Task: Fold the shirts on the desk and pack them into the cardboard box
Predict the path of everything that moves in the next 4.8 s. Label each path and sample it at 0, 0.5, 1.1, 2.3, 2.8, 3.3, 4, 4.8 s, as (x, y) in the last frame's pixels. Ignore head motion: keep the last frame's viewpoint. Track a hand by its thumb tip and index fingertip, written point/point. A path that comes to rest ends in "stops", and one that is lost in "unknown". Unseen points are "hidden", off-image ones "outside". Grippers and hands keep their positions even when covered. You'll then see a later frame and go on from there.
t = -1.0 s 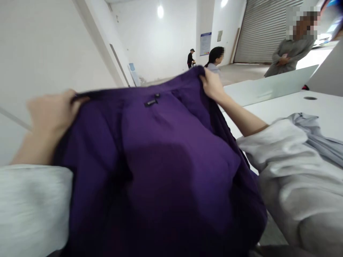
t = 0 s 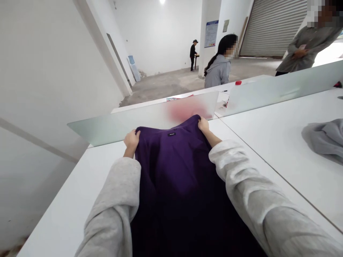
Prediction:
purple button-up shirt: (176, 193) (185, 204) (189, 211) (192, 199) (202, 186) (208, 188) (197, 199) (203, 193)
left hand: (140, 136)/(136, 133) (138, 176)/(138, 169) (152, 247)/(147, 223) (181, 144)/(181, 140) (181, 135)/(177, 133) (204, 132)/(202, 130) (176, 129)/(175, 130) unknown
right hand: (199, 121)/(199, 120) (204, 132)/(200, 128) (235, 205)/(227, 185) (271, 180)/(273, 181) (335, 207)/(336, 210) (336, 208)/(327, 211) outside (316, 233)/(313, 241)

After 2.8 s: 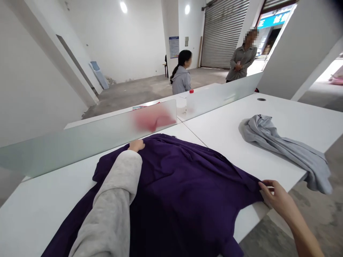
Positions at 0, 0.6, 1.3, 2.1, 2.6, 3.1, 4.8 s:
purple button-up shirt: (169, 193) (175, 193) (157, 209) (160, 202) (152, 213) (142, 222) (143, 215)
left hand: (148, 144)/(144, 142) (170, 138)/(168, 136) (141, 139)/(141, 140) unknown
right hand: (259, 182)/(261, 183) (258, 183)/(256, 187) outside/(217, 243) (239, 210)/(240, 217) (228, 228)/(229, 232) (211, 242)/(212, 245) (244, 141)/(244, 142)

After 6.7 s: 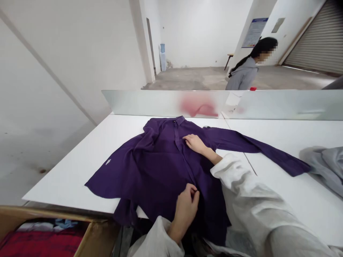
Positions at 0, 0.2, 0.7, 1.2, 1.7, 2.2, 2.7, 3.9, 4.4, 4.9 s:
left hand: (198, 189)/(198, 190) (195, 190)/(190, 192) (188, 192)/(185, 202) (169, 188)/(173, 187) (157, 205)/(161, 195) (143, 210)/(147, 197) (172, 189)/(176, 178) (161, 212)/(162, 209) (160, 207)/(172, 205) (174, 217)/(177, 210)
right hand: (185, 142)/(182, 139) (186, 154)/(182, 153) (224, 238)/(223, 209) (235, 226)/(230, 223) (219, 224)/(223, 212) (239, 234)/(240, 242) (187, 126)/(183, 126) (181, 131)/(176, 128) (222, 227)/(217, 218) (245, 238)/(236, 220)

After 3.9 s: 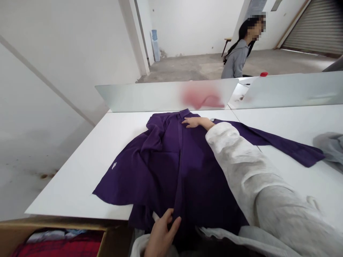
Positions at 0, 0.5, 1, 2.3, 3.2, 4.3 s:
purple button-up shirt: (177, 161) (180, 164) (180, 163) (179, 162) (176, 167) (186, 167)
left hand: (179, 217)/(178, 211) (178, 211)/(189, 207) (195, 222)/(196, 213) (136, 214)/(137, 211) (112, 195)/(116, 189) (103, 184)/(106, 185)
right hand: (187, 127)/(181, 124) (247, 228)/(240, 218) (271, 236)/(258, 217) (184, 179)/(178, 165) (168, 139)/(164, 137) (184, 125)/(180, 130)

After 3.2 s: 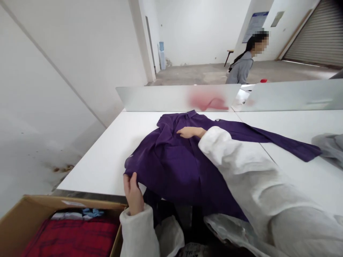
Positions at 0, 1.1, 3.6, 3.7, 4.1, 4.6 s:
purple button-up shirt: (186, 157) (195, 157) (201, 158) (201, 158) (188, 157) (190, 153)
left hand: (136, 172)/(137, 170) (128, 164)/(129, 166) unknown
right hand: (178, 134)/(174, 133) (192, 123)/(189, 127) (256, 189)/(258, 187) (238, 166)/(236, 161) (179, 118)/(181, 118) (189, 117)/(188, 117)

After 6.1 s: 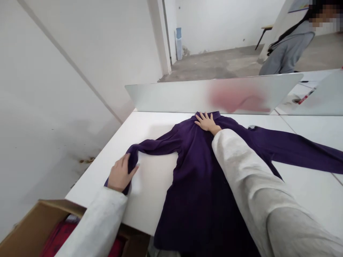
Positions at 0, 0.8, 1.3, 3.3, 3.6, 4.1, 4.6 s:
purple button-up shirt: (209, 171) (211, 173) (214, 178) (206, 175) (211, 177) (207, 178) (205, 172)
left hand: (139, 167)/(136, 158) (94, 179)/(103, 166) (162, 165)/(164, 153) (223, 249)/(223, 250) (154, 222)/(153, 220) (137, 233)/(138, 226) (186, 136)/(183, 129)
right hand: (196, 122)/(196, 116) (178, 169)/(170, 160) (189, 219)/(179, 192) (209, 119)/(209, 117) (183, 138)/(180, 134) (184, 134)/(184, 126) (208, 126)/(211, 119)

